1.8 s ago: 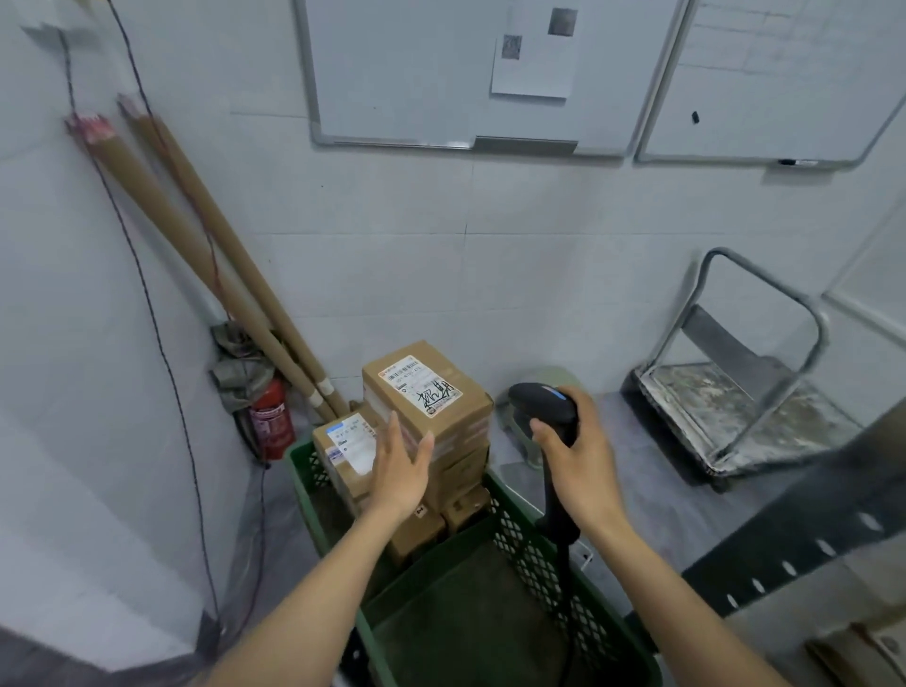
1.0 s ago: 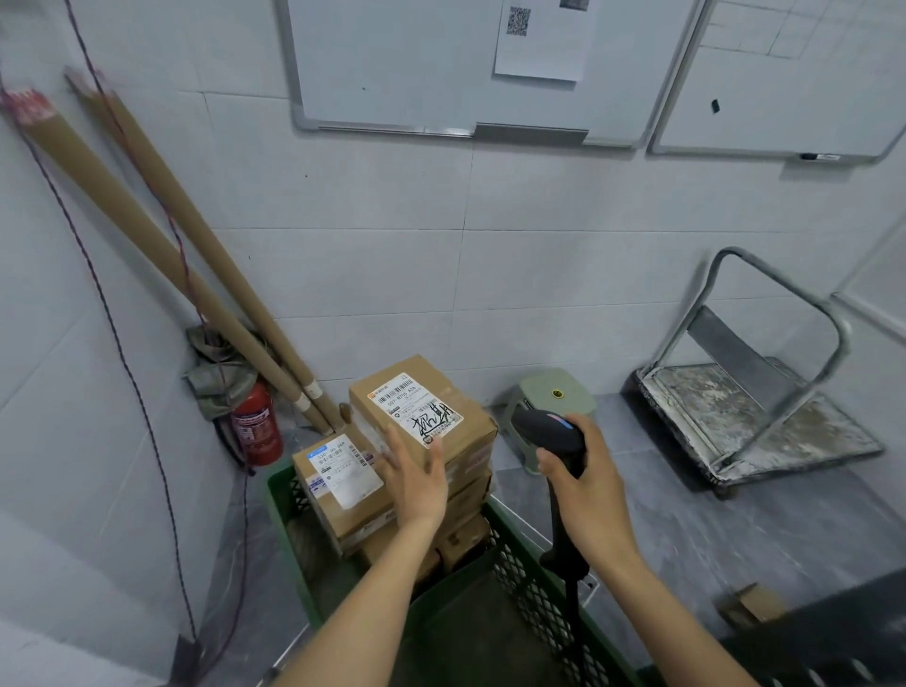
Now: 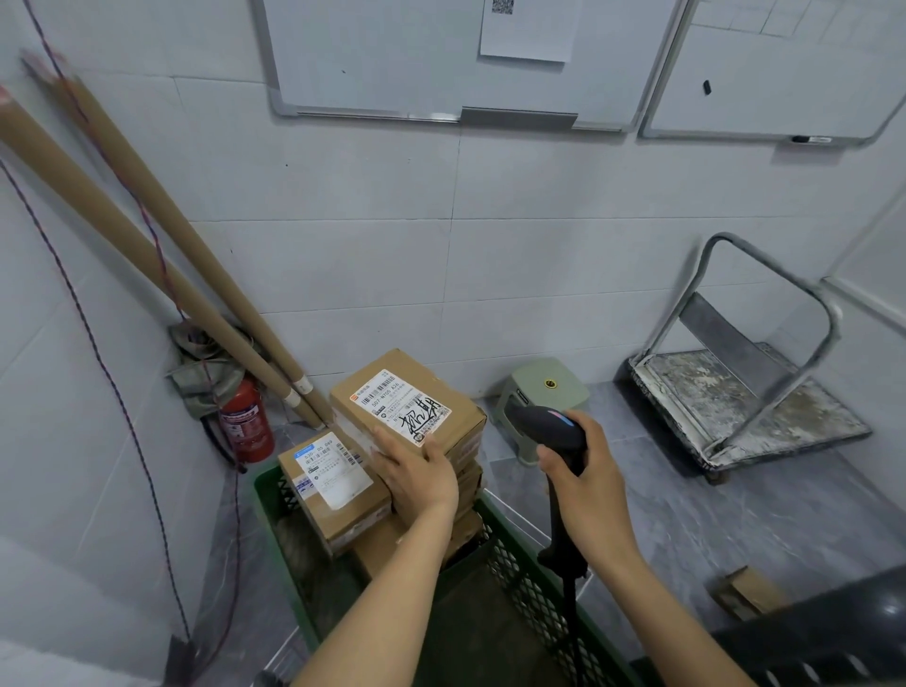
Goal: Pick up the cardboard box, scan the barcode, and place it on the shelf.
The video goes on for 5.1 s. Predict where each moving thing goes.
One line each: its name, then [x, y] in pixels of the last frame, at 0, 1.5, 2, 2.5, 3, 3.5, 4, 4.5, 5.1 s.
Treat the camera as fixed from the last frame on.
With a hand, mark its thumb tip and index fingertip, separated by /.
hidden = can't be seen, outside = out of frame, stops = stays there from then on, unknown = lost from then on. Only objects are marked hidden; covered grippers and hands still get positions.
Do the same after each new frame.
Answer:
black corded barcode scanner: [553, 436] outside hidden hidden hidden hidden hidden hidden hidden
wide cardboard box with marked white label: [408, 414] [361, 559] outside hidden hidden hidden hidden hidden hidden
left hand: [428, 434]/[372, 429] [360, 607]/[297, 531] outside unknown
right hand: [541, 448]/[555, 412] outside unknown

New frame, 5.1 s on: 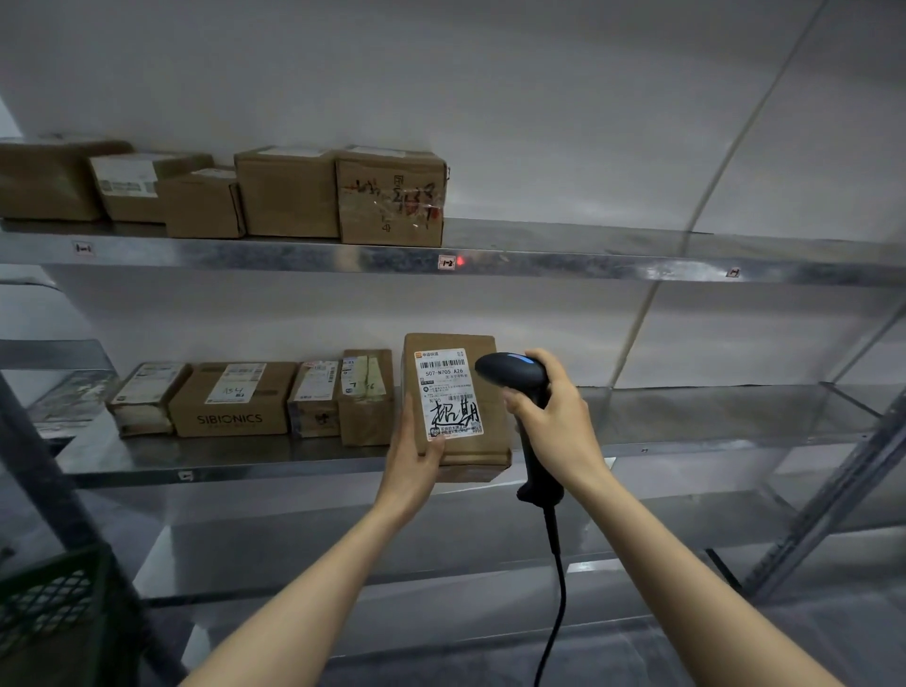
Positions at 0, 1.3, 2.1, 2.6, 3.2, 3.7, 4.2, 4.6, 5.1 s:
black corded barcode scanner: [520, 381] [502, 341] [500, 349] [512, 349] [509, 340] [468, 347] [305, 386] [17, 482] outside
wide cardboard box with marked white label: [454, 404] [436, 410] [439, 402] [437, 398] [434, 393] [430, 398] [430, 398] [430, 398] hidden
left hand: [445, 431]/[417, 384] [429, 411]/[403, 391] [439, 410]/[415, 388] [453, 426]/[433, 396] [451, 417]/[428, 389] [420, 408]/[387, 381] [228, 480]/[160, 459] outside outside
right hand: [505, 390]/[515, 354] [495, 346]/[499, 322] [493, 353]/[498, 329] [505, 355]/[511, 332] [501, 347]/[506, 323] [462, 352]/[463, 324] [292, 394]/[293, 358] outside outside

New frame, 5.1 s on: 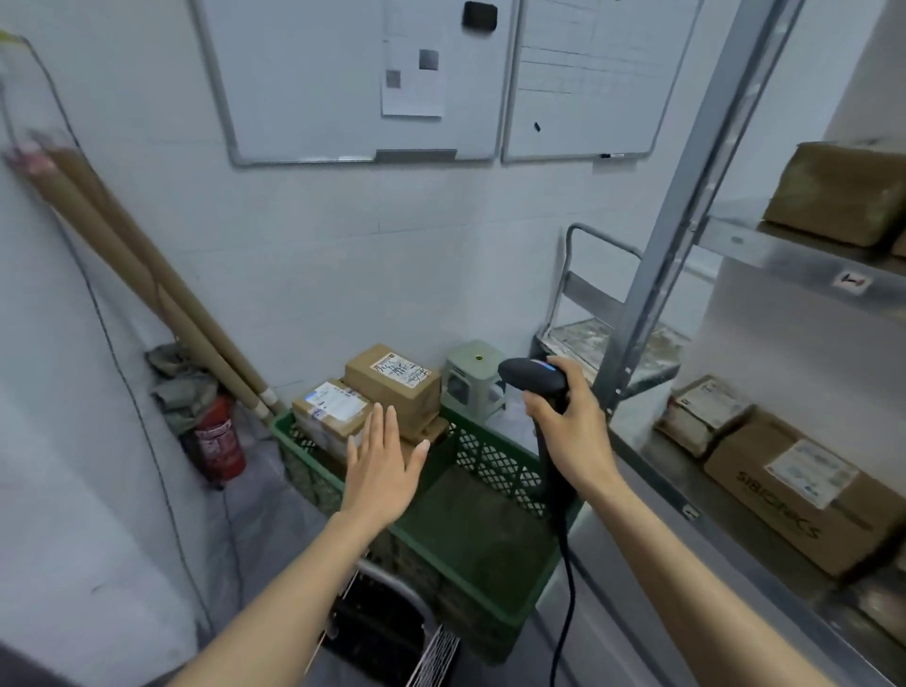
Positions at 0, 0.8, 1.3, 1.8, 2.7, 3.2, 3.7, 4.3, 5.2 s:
black corded barcode scanner: [541, 385] [491, 329] [476, 330] [477, 338] [483, 342] [493, 340] [533, 352] [618, 403] outside
long cardboard box with scribbled label: [394, 385] [394, 385] [394, 385] [392, 381] [391, 382] [395, 371] [415, 372] [455, 403] [698, 509]
left hand: [423, 438]/[386, 402] [413, 386]/[380, 377] [411, 377]/[384, 374] [414, 379]/[384, 377] [414, 381]/[383, 380] [416, 374]/[384, 371] [440, 383]/[402, 372] [489, 435]/[439, 416] [726, 603]/[658, 514]
right hand: [526, 391]/[536, 362] [484, 337]/[487, 314] [468, 338]/[471, 318] [471, 346]/[473, 327] [476, 349]/[479, 330] [485, 347]/[489, 328] [522, 360]/[528, 336] [604, 410]/[614, 377] outside

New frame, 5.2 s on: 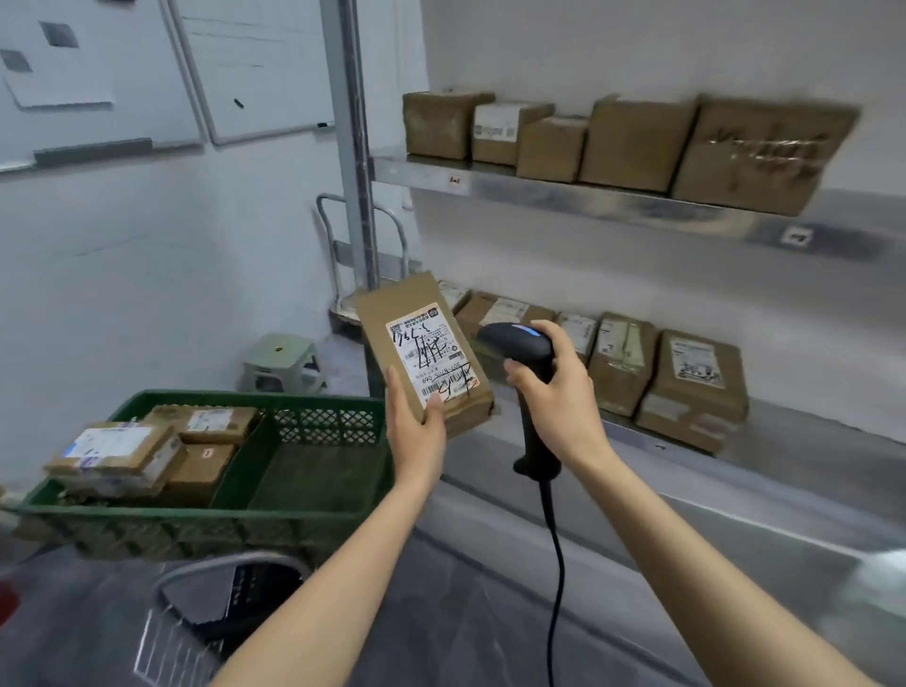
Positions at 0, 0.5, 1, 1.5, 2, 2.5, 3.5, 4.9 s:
black corded barcode scanner: [524, 351] [795, 421] outside outside outside outside outside outside
long cardboard box with scribbled label: [423, 354] [647, 367] [800, 384] [824, 389] [830, 396] [839, 403] outside outside
left hand: [435, 389]/[389, 361] [630, 411]/[585, 365] [758, 425]/[713, 370] [777, 431]/[737, 372] [779, 435]/[739, 376] [780, 440]/[740, 380] [859, 457]/[816, 397] [848, 425]/[817, 382]
right hand: [509, 362]/[521, 326] [768, 434]/[793, 386] outside outside outside outside outside outside

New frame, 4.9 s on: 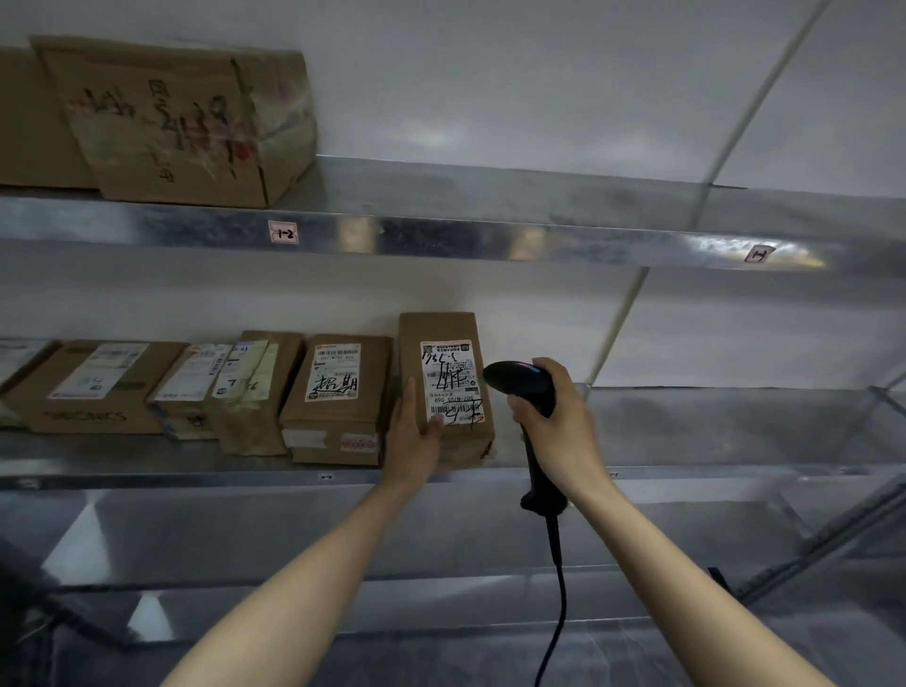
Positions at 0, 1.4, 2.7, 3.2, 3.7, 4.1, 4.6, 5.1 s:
black corded barcode scanner: [528, 390] [518, 390] [191, 454] outside outside outside outside outside
long cardboard box with scribbled label: [444, 387] [437, 396] [408, 415] stops
left hand: [441, 412]/[416, 372] [437, 435]/[409, 397] [76, 542]/outside outside unknown
right hand: [515, 396]/[528, 358] [508, 396]/[518, 362] [166, 468]/[181, 405] outside outside outside outside outside

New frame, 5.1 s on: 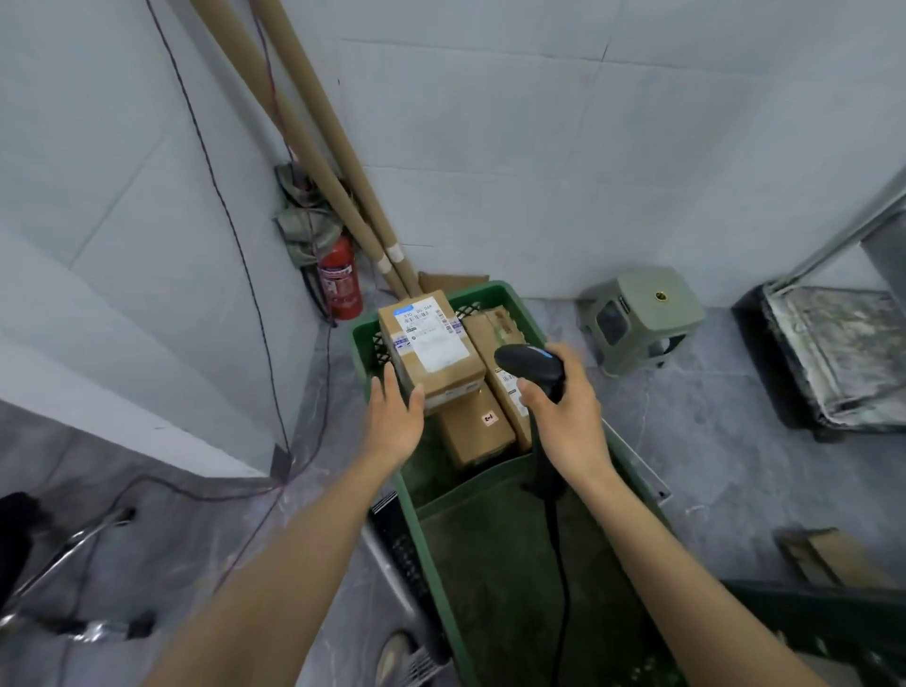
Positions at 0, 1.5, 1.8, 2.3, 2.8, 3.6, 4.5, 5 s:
black corded barcode scanner: [538, 374] [562, 399] [578, 400] [603, 542] outside hidden hidden hidden
small cardboard box with blue-and-white label: [430, 347] [437, 342] [445, 336] [455, 392] [520, 562] hidden hidden hidden
left hand: [420, 384]/[384, 362] [448, 363]/[403, 341] [454, 363]/[409, 332] [443, 452]/[396, 387] outside/[433, 564] unknown
right hand: [521, 381]/[534, 344] [547, 406]/[557, 374] [564, 407]/[575, 372] [575, 542]/[623, 491] outside unknown

